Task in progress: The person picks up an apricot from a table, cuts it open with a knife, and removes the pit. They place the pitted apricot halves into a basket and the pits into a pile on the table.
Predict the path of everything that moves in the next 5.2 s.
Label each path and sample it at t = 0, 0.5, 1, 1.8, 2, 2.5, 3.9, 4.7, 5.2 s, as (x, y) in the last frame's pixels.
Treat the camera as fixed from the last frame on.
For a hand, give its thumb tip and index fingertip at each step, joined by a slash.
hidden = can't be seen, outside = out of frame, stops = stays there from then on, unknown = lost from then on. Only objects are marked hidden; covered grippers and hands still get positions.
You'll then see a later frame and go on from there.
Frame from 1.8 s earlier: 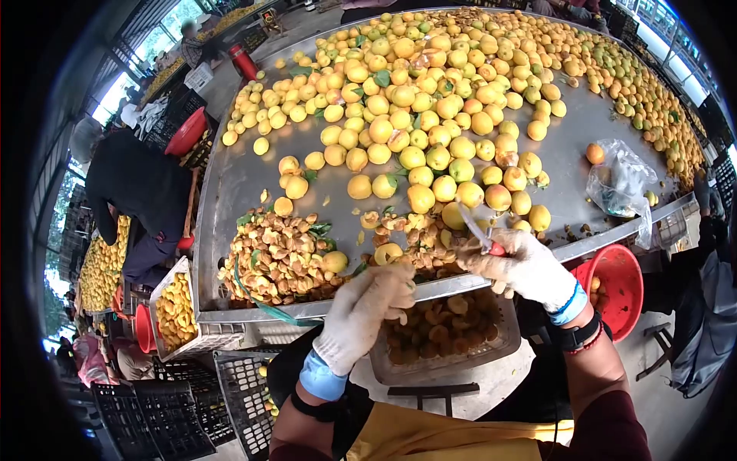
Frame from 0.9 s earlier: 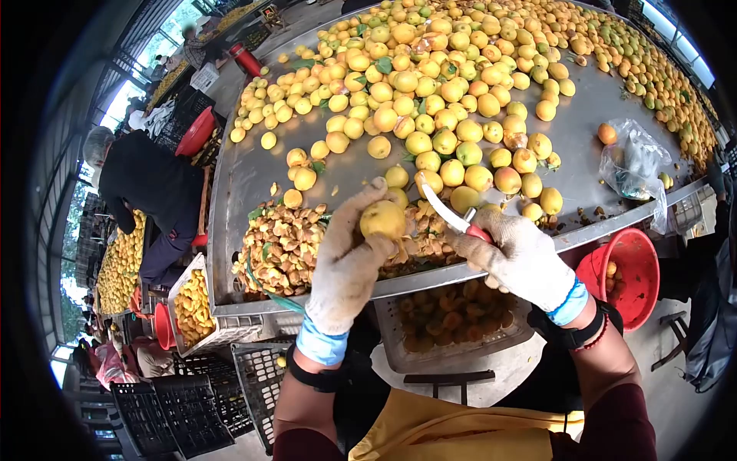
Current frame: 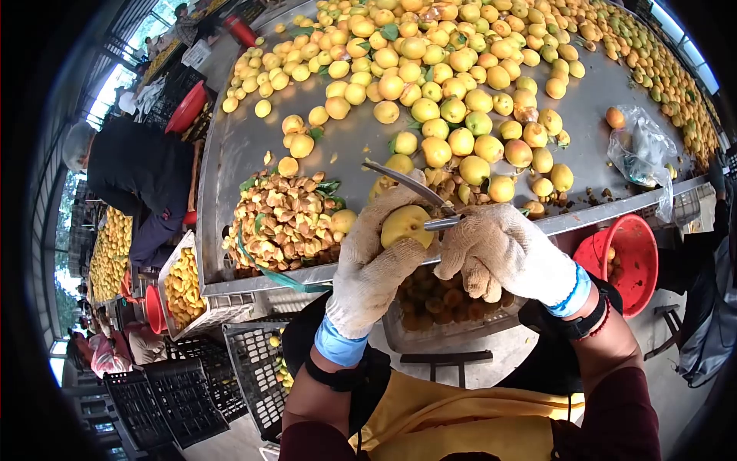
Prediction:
red-handled curved knife: (438, 203) (416, 220) (429, 227) (419, 231) (415, 239) (407, 266) (416, 239) (394, 241) (411, 225)
yellow apricot: (407, 229) (393, 236) (376, 237) (368, 214) (354, 225) (349, 238) (340, 217) (329, 221) (341, 210)
left hand: (416, 248)/(412, 185) (419, 260)/(403, 190) (374, 239)/(397, 180) (341, 218)/(387, 163) (329, 226)/(375, 165) (261, 217)/(389, 168) (377, 224)/(360, 164) (347, 228)/(337, 187) (343, 212)/(349, 185)
right hand: (464, 230)/(438, 245) (431, 251)/(425, 258) (458, 222)/(444, 278) (433, 255)/(421, 281) (432, 265)/(426, 291) (415, 283)/(424, 308) (411, 260)/(415, 249) (387, 267)/(396, 247) (407, 243)/(412, 228)

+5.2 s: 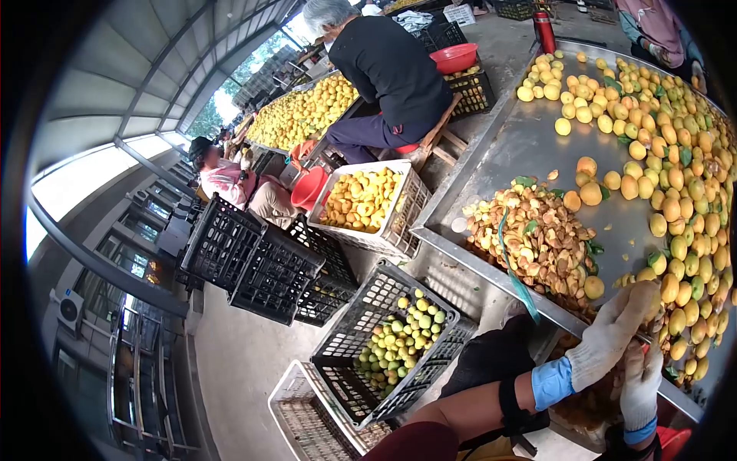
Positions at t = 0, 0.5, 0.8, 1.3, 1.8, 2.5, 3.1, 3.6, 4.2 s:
red-handled curved knife: (643, 337) (654, 348) (649, 348) (640, 351) (649, 367) (642, 358) (635, 349) (644, 351) (687, 324)
yellow apricot: (648, 304) (658, 312) (657, 319) (650, 323) (656, 333) (654, 323) (644, 308) (656, 317) (659, 345)
left hand: (645, 305)/(644, 282) (653, 305)/(652, 287) (639, 339)/(646, 303) (644, 343)/(661, 305) (654, 316)/(658, 315) (666, 332)/(660, 316) (654, 316)/(655, 299) (657, 305)/(668, 309) (657, 353)/(669, 317)
right hand: (636, 347)/(638, 337) (644, 358)/(647, 341) (638, 357)/(641, 344) (630, 359)/(629, 360) (641, 375)/(653, 356) (637, 373)/(647, 357) (620, 360)/(620, 360) (633, 371)/(620, 379) (677, 344)/(664, 345)

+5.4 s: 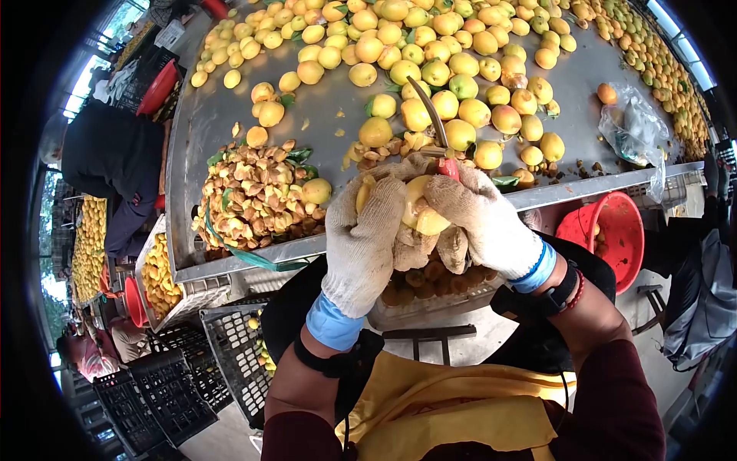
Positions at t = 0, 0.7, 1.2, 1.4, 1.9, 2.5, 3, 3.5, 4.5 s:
red-handled curved knife: (443, 148) (432, 156) (478, 130) (464, 150) (545, 95) (558, 94) (533, 83) (505, 136) (506, 118)
yellow apricot: (415, 205) (428, 221) (409, 189) (400, 197) (394, 201) (418, 190) (418, 199) hidden hidden
left hand: (384, 182)/(400, 168) (417, 221)/(418, 185) (383, 191)/(409, 161) (383, 184)/(411, 160) (364, 173)/(400, 164) (379, 167)/(411, 152) (388, 162)/(409, 160) (398, 174)/(414, 172) (431, 187)/(438, 162)
right hand: (432, 174)/(412, 183) (430, 193)/(413, 209) (445, 170)/(443, 180) (442, 175)/(436, 179) (526, 84)/(475, 79) (496, 100)/(443, 76) (514, 46)/(464, 87) (432, 143)/(426, 130) (445, 116)/(440, 135)

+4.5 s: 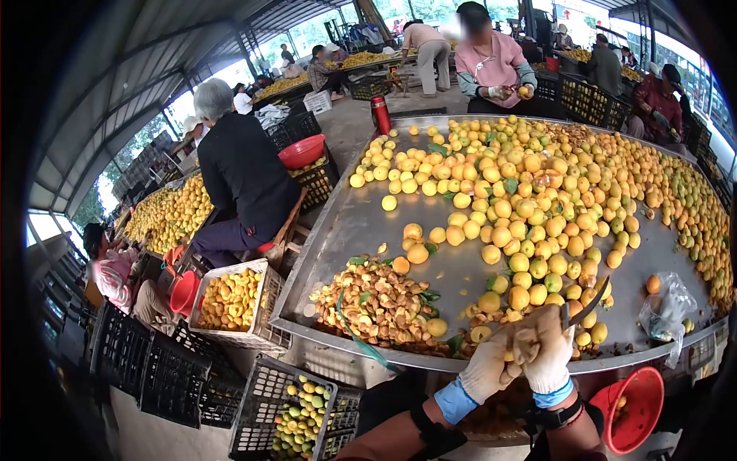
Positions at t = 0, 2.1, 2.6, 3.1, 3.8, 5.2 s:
red-handled curved knife: (571, 319) (578, 303) (594, 294) (594, 293) (550, 335) (594, 307)
yellow apricot: hidden (523, 363) (526, 362) (535, 353) (505, 322) hidden
orange-yellow apricot: (519, 297) (519, 297) (519, 297) (519, 297) (519, 297) (535, 284)
left hand: (518, 348)/(526, 334) (512, 335)/(520, 331) (535, 346)/(535, 332) (528, 315)/(538, 332) (481, 298)/(516, 308) (536, 275)/(541, 281)
right hand: (544, 313)/(539, 322) (540, 323)/(536, 308) (582, 290)/(566, 309) (590, 277)/(576, 295) (538, 354)/(540, 356) (590, 315)/(577, 324)

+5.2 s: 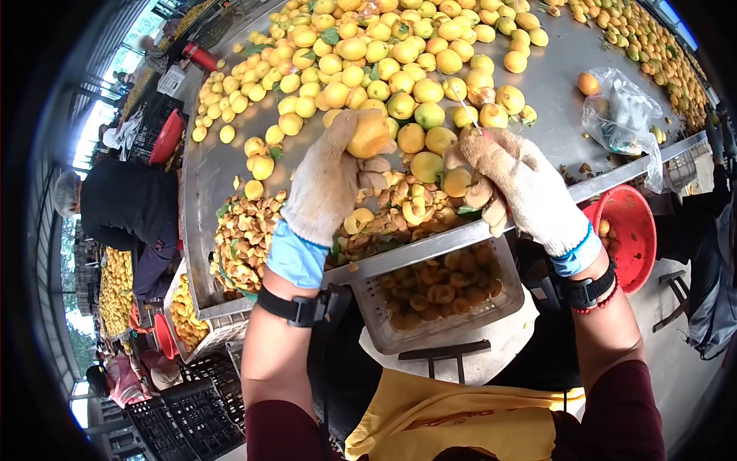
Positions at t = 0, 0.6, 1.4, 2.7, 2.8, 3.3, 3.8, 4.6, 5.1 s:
red-handled curved knife: (477, 129) (378, 247) (611, 360) (668, 307) (677, 315) (570, 437) outside outside (324, 401)
orange-yellow apricot: (367, 134) (351, 212) (616, 327) (672, 324) (657, 339) (522, 437) outside (332, 459) (295, 434)
left hand: (354, 123)/(379, 125) (305, 213)/(359, 180) (596, 331)/(614, 251) (677, 310)/(672, 279) (664, 326)/(659, 288) (527, 450)/(540, 375) outside/(396, 427) outside/(328, 428) (336, 431)/(299, 409)
right hand: (470, 145)/(461, 166) (379, 278)/(397, 258) (601, 406)/(607, 361) (666, 314)/(646, 332) (671, 327)/(649, 342) outside/(551, 448) outside outside (338, 422)/(347, 427)

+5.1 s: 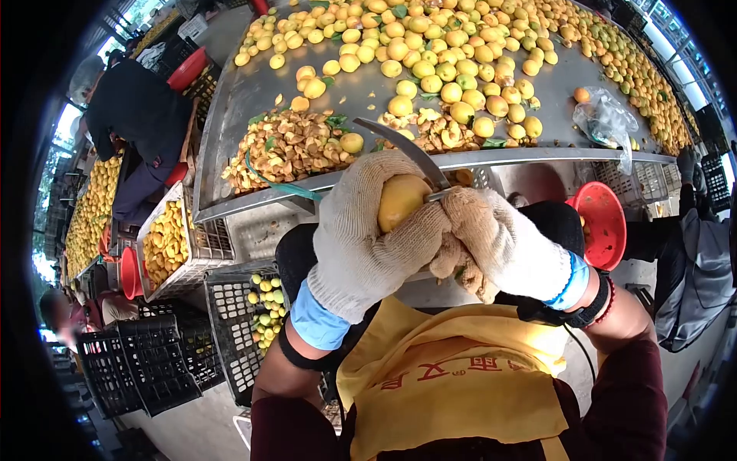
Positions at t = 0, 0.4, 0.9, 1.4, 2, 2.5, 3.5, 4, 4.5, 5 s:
red-handled curved knife: (435, 175) (426, 162) (439, 143) (478, 126) (419, 117) (409, 114) (413, 109) (411, 109) stops
orange-yellow apricot: (404, 203) (401, 185) (414, 161) (413, 117) (408, 94) (394, 92) stops
left hand: (439, 212)/(418, 172) (422, 188)/(410, 167) (436, 172)/(428, 150) (385, 99)/(422, 101) (384, 73)/(408, 76) (381, 78)/(405, 84) (390, 86)/(399, 87) (397, 89)/(393, 79) (393, 86)/(399, 82) (393, 84)/(408, 82)
right hand: (451, 189)/(430, 237) (441, 156)/(429, 233) (449, 163)/(431, 175) (474, 145)/(460, 156) (414, 123)/(414, 135) (411, 121)/(416, 114) (413, 118)/(428, 120) (411, 118)/(429, 124) (410, 117)/(425, 119) (408, 117)/(409, 124)

